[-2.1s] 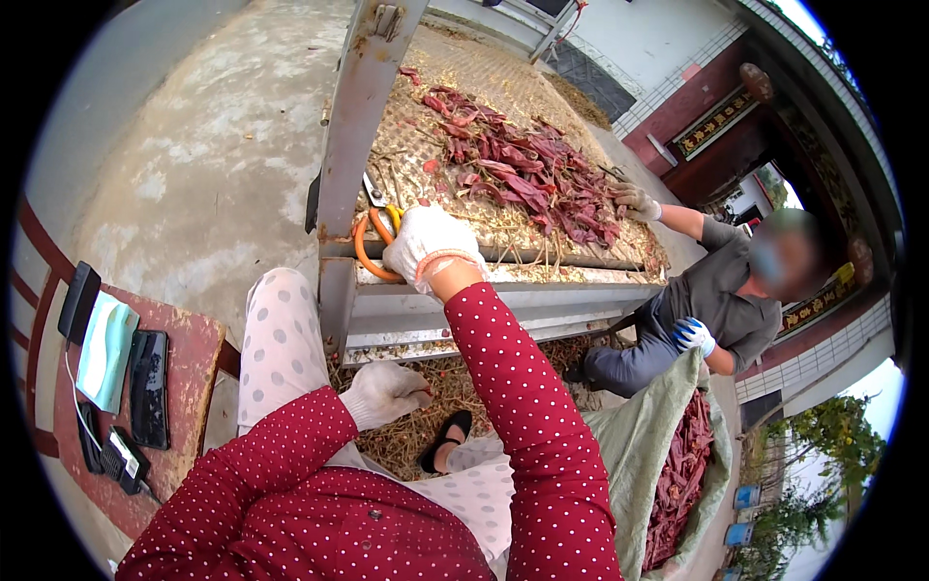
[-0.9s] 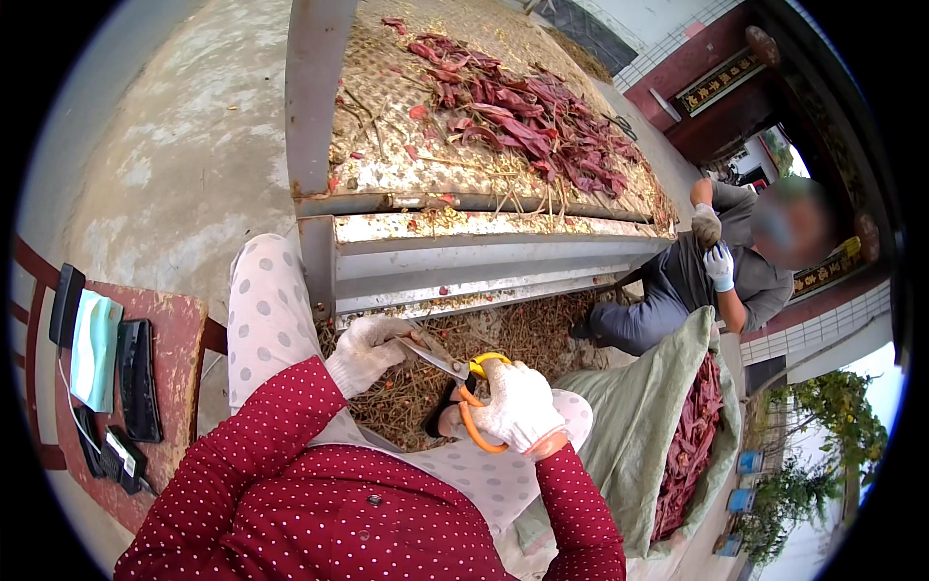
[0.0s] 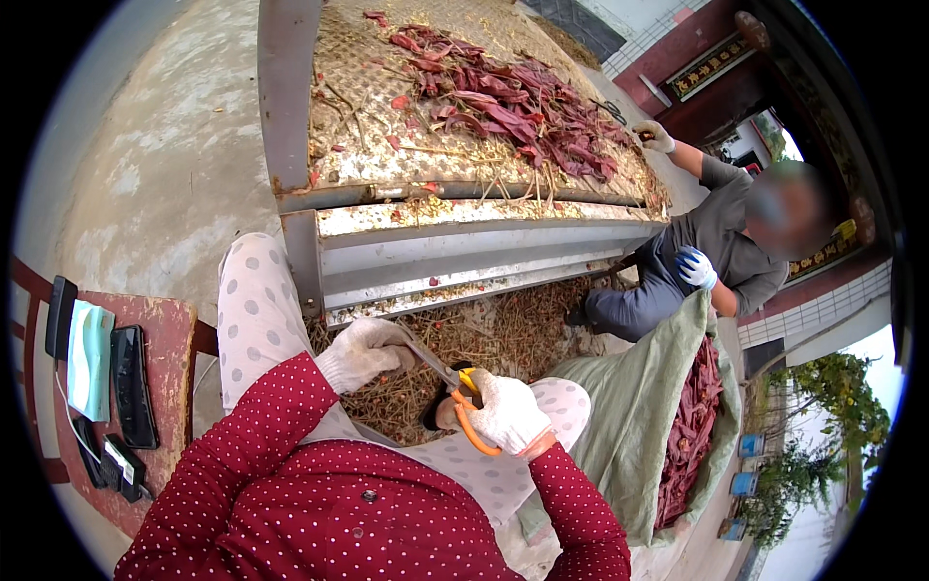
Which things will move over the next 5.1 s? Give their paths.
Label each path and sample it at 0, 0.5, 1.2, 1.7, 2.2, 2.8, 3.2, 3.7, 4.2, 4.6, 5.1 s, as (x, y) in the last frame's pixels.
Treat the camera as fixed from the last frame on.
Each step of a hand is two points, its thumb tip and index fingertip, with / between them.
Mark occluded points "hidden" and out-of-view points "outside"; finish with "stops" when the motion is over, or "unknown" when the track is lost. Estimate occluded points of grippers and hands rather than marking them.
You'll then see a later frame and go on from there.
scissors with orange and yellow handles: (459, 388) (465, 384) (469, 395) (482, 228) hidden hidden hidden (381, 142) stops
left hand: (392, 362)/(410, 354) (397, 363)/(415, 353) (403, 370)/(412, 360) (414, 367)/(421, 357) (391, 325)/(399, 306) (312, 300)/(319, 281) (311, 297)/(317, 280) (373, 371)/(390, 372) (408, 396)/(412, 398) (407, 394)/(410, 394) (364, 404)/(366, 402)
right hand: (455, 403)/(469, 380) (467, 401)/(482, 373) (465, 408)/(480, 388) (482, 237)/(507, 227) (359, 128)/(411, 129) (315, 308)/(330, 281) (428, 358)/(421, 335) (401, 368)/(392, 354) (713, 420)/(721, 412) (551, 358)/(554, 349) (497, 327)/(498, 320)

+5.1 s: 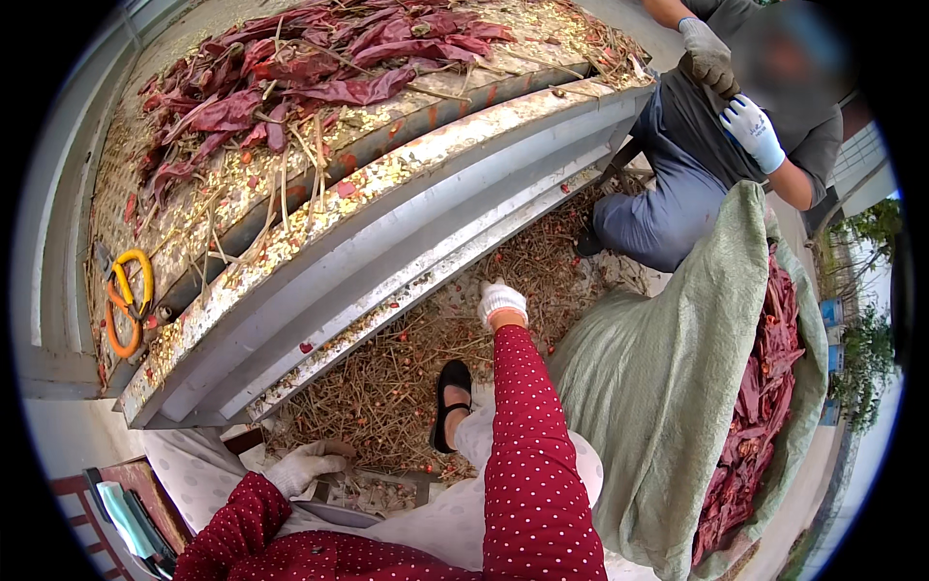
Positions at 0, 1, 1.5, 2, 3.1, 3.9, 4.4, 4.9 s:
small dried red chili pepper: hidden hidden (441, 326) (498, 328) hidden hidden hidden hidden
dried red chili pepper: hidden hidden hidden hidden (236, 138) (289, 421) (283, 433) hidden
left hand: (338, 465)/(348, 456) (350, 481)/(356, 471) (363, 466)/(372, 453) (357, 463)/(371, 447) (362, 459)/(369, 425) (307, 436)/(322, 411) (312, 433)/(319, 406) (320, 429)/(314, 426)
right hand: (485, 301)/(487, 290) (432, 326)/(437, 316) (442, 330)/(447, 318) (522, 331)/(515, 313) (242, 150)/(260, 130) (283, 444)/(272, 421) (272, 453)/(263, 439) (288, 438)/(284, 429)

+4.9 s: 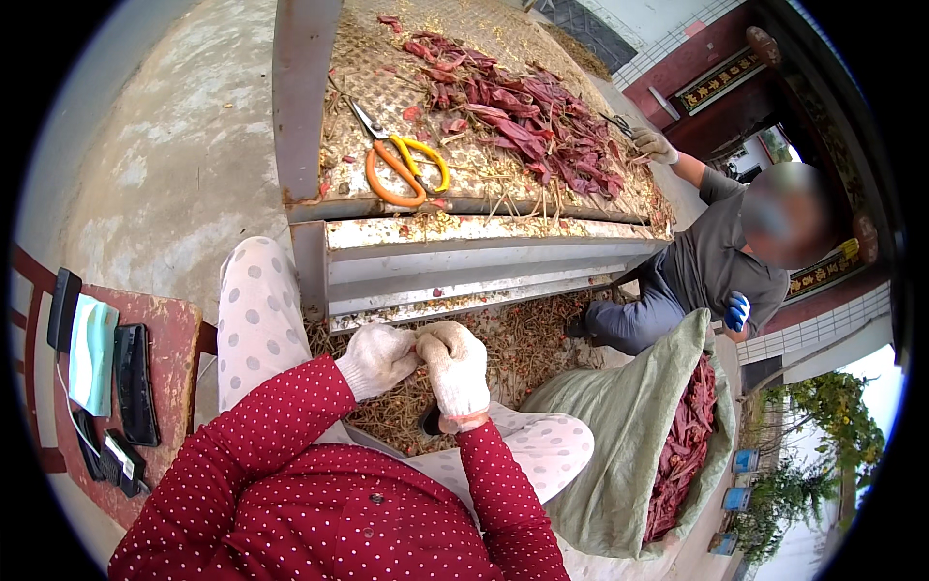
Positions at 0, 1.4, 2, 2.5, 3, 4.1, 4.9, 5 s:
dried red chili pepper: hidden hidden (490, 147) (408, 347) (407, 334) (414, 349) (408, 343) (408, 336)
left hand: (417, 355)/(406, 352) (414, 357)/(423, 358) (414, 347)/(424, 355) (408, 325)/(416, 338) (413, 351)/(423, 341) (419, 364)/(423, 368) (413, 360)/(417, 356) (415, 353)/(418, 351)
right hand: (425, 342)/(418, 336) (477, 134)/(467, 119) (499, 159)/(493, 139) (435, 351)/(417, 326) (440, 345)/(452, 312) (430, 351)/(424, 342) (487, 323)/(483, 305) (518, 289)/(515, 278)

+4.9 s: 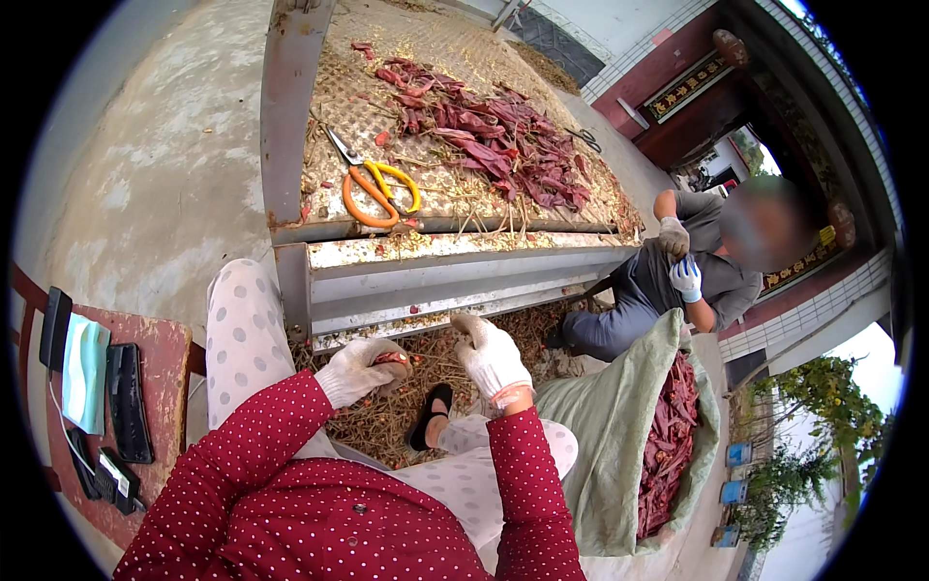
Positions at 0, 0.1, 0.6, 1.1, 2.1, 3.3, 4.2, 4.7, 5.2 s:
dried red chili pepper: (389, 359) (389, 352) (384, 353) (389, 348) (379, 335) hidden hidden hidden hidden
dried red chili pepper: hidden hidden hidden (521, 193) (424, 314) (389, 330) hidden hidden hidden
long dried red chili pepper: hidden hidden hidden hidden (474, 162) (474, 162) (474, 162) (485, 162) (455, 357)
left hand: (395, 375)/(399, 371) (396, 368)/(399, 366) (391, 372)/(398, 366) (396, 363)/(404, 363) (387, 345)/(400, 340) (376, 346)/(400, 321) (404, 389)/(406, 353) (397, 391)/(401, 360) (403, 373)/(411, 334)
right hand: (463, 335)/(459, 319) (491, 302)/(487, 291) (502, 193)/(505, 181) (522, 193)/(523, 184) (444, 316)/(444, 288) (392, 347)/(402, 319) (549, 243)/(561, 224) (499, 183)/(509, 175) (488, 350)/(489, 334)

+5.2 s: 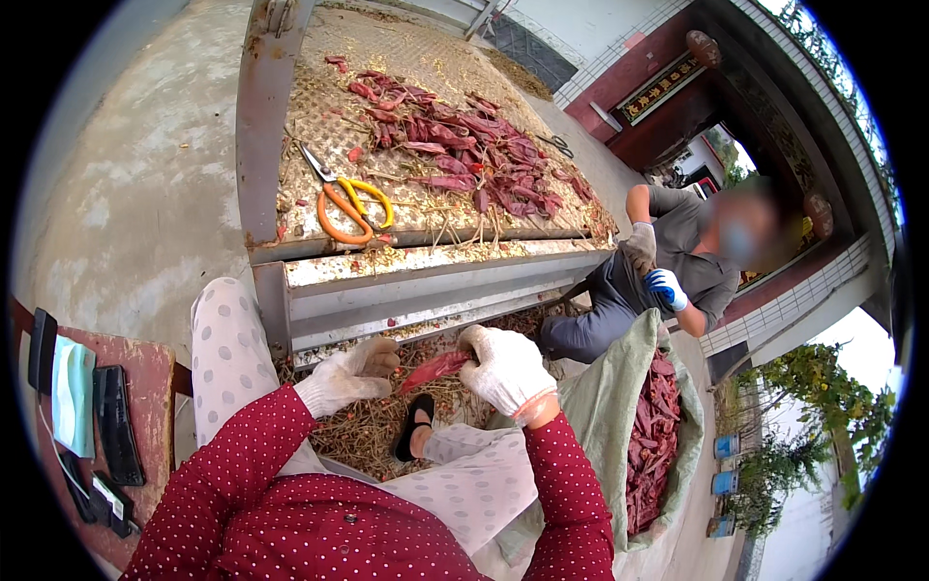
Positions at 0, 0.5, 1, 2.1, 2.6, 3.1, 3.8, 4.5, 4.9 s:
long dried red chili pepper: (434, 369) (380, 366) (374, 367) (390, 383) (371, 368) (359, 359) (349, 373) (359, 355) (357, 370)
dried red chili pepper with long stem: (449, 183) (449, 183) (449, 183) (449, 183) (449, 183) (456, 176) (381, 344) (378, 353) (378, 357)
left hand: (385, 387)/(390, 347) (379, 383)/(389, 359) (380, 383)/(390, 370) (382, 396)/(387, 383) (383, 388)/(382, 374) (369, 375)/(373, 370) (353, 337)/(368, 330) (370, 363)/(374, 344) (380, 374)/(384, 352)
right hand: (466, 361)/(467, 345) (393, 371)/(389, 347) (387, 368)/(384, 355) (423, 335)/(412, 340) (459, 199)/(458, 174) (454, 183)/(455, 167) (388, 389)/(377, 371) (382, 354)/(385, 339) (380, 361)/(375, 344)

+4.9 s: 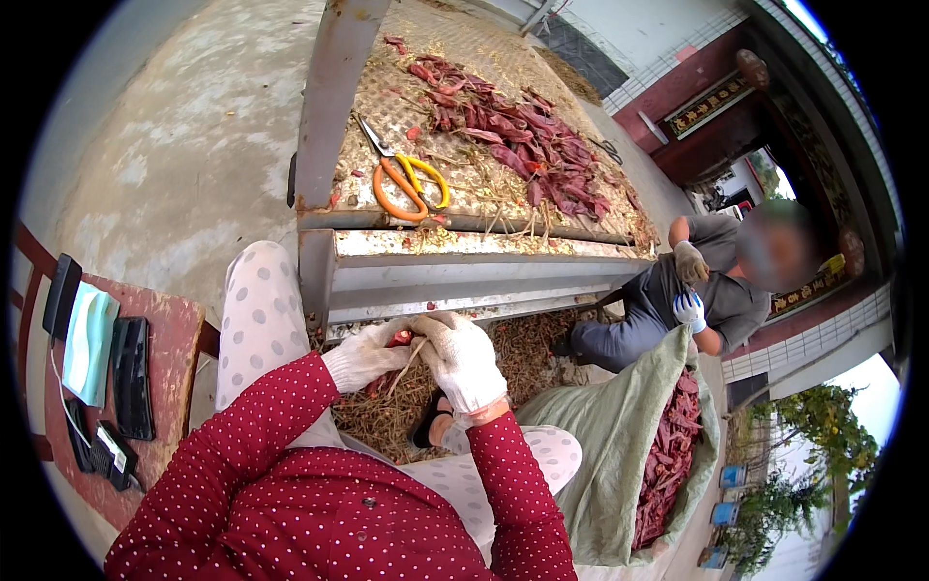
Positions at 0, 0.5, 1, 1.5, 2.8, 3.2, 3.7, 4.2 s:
long dried red chili pepper: (392, 349) (397, 348) (401, 360) (406, 370) (383, 338) stops
dried red chili pepper with long stem: (414, 338) (413, 344) (419, 355) (424, 362) (401, 338) (400, 327) stops
dried red chili pepper: hidden hidden hidden hidden (530, 190) (527, 232) (423, 346) (416, 339)
left hand: (414, 355)/(420, 334) (408, 367)/(410, 355) (406, 368)/(402, 359) (405, 382)/(405, 372) (397, 353)/(402, 345) (398, 343)/(407, 339) (401, 359)/(412, 326) (407, 354)/(412, 324)
right hand: (417, 341)/(414, 324) (426, 336)/(416, 340) (434, 333)/(416, 340) (437, 338)/(419, 351) (526, 195)/(541, 200) (543, 232)/(526, 225) (426, 325)/(417, 338) (418, 343)/(420, 330)

